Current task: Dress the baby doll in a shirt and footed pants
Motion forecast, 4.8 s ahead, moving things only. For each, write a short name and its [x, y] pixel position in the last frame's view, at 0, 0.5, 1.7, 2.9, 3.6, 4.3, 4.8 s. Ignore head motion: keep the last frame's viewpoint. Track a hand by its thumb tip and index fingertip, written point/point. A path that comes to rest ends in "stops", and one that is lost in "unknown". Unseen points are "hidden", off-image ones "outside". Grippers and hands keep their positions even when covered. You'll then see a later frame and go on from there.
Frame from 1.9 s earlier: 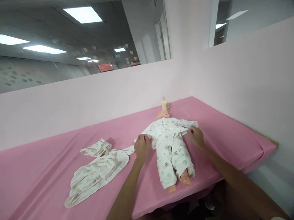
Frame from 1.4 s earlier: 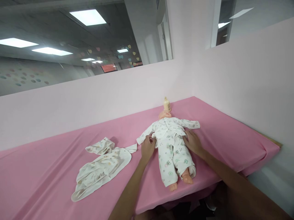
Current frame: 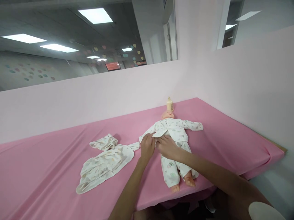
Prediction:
left hand: [153, 136]/[156, 134] [152, 139]/[155, 138] [154, 139]/[156, 143] [168, 145]/[170, 140] [159, 116]/[162, 118] [166, 122]/[169, 119] [165, 122]/[166, 123]
right hand: [159, 147]/[158, 148] [168, 135]/[165, 137] unknown

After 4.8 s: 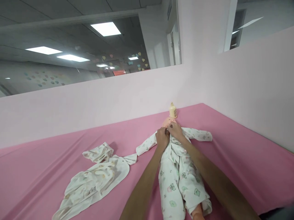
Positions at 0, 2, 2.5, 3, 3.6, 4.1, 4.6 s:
left hand: [168, 131]/[169, 132] [165, 131]/[168, 130] [163, 131]/[166, 132] [164, 132]/[165, 130] [168, 132]/[168, 134] [164, 133]/[162, 134] [169, 140]/[169, 138]

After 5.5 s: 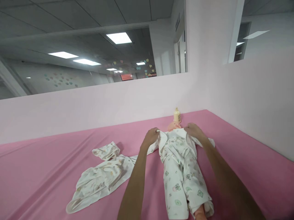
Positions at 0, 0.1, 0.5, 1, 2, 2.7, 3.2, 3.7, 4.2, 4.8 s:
baby doll: [178, 145] [178, 145] [178, 145] [173, 146] [179, 148] [183, 146] [183, 147] [181, 145] [179, 145] [177, 148]
white printed baby shirt: [185, 137] [189, 136] [195, 141] [189, 139] [163, 149] [163, 149] [180, 146] [199, 143] [198, 143] [200, 140]
left hand: [157, 133]/[160, 134] [152, 134]/[155, 135] [157, 136]/[156, 135] [157, 138]/[155, 139] [151, 144]/[151, 142] [148, 142]/[149, 143] unknown
right hand: [187, 130]/[189, 132] [196, 127]/[197, 130] [208, 131]/[209, 130] [164, 142]/[164, 137] [166, 141]/[163, 136] [157, 138]/[159, 133] [150, 149]/[151, 143] [212, 134]/[213, 136] [209, 137]/[212, 140] [218, 133]/[216, 136]

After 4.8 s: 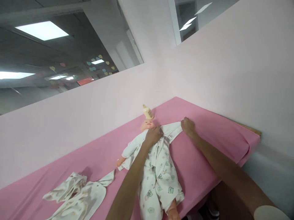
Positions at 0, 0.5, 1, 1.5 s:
white printed baby shirt: [171, 131] [176, 135] [180, 137] [179, 134]
left hand: [161, 133]/[161, 127] [161, 135]/[162, 130] [173, 135]/[175, 129] [171, 128]/[169, 126]
right hand: [183, 120]/[183, 122] [194, 116]/[195, 116] [177, 127]/[178, 128] [184, 122]/[184, 124]

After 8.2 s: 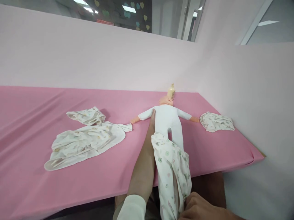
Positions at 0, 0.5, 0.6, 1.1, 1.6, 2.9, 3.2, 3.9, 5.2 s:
white green-printed baby pants: [172, 171] [175, 171] [175, 171] [177, 176] [177, 186] hidden hidden hidden hidden
right hand: outside [187, 173]/[185, 173] [185, 169]/[184, 165] [186, 175]/[187, 171] [193, 182]/[189, 182] unknown

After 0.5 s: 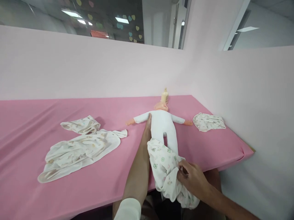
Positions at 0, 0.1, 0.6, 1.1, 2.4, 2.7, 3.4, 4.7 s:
white green-printed baby pants: [169, 172] [169, 173] [172, 178] [172, 187] hidden [266, 185] hidden hidden
right hand: [180, 173]/[179, 174] [179, 169]/[178, 166] [180, 175]/[181, 172] [187, 182]/[183, 182] unknown

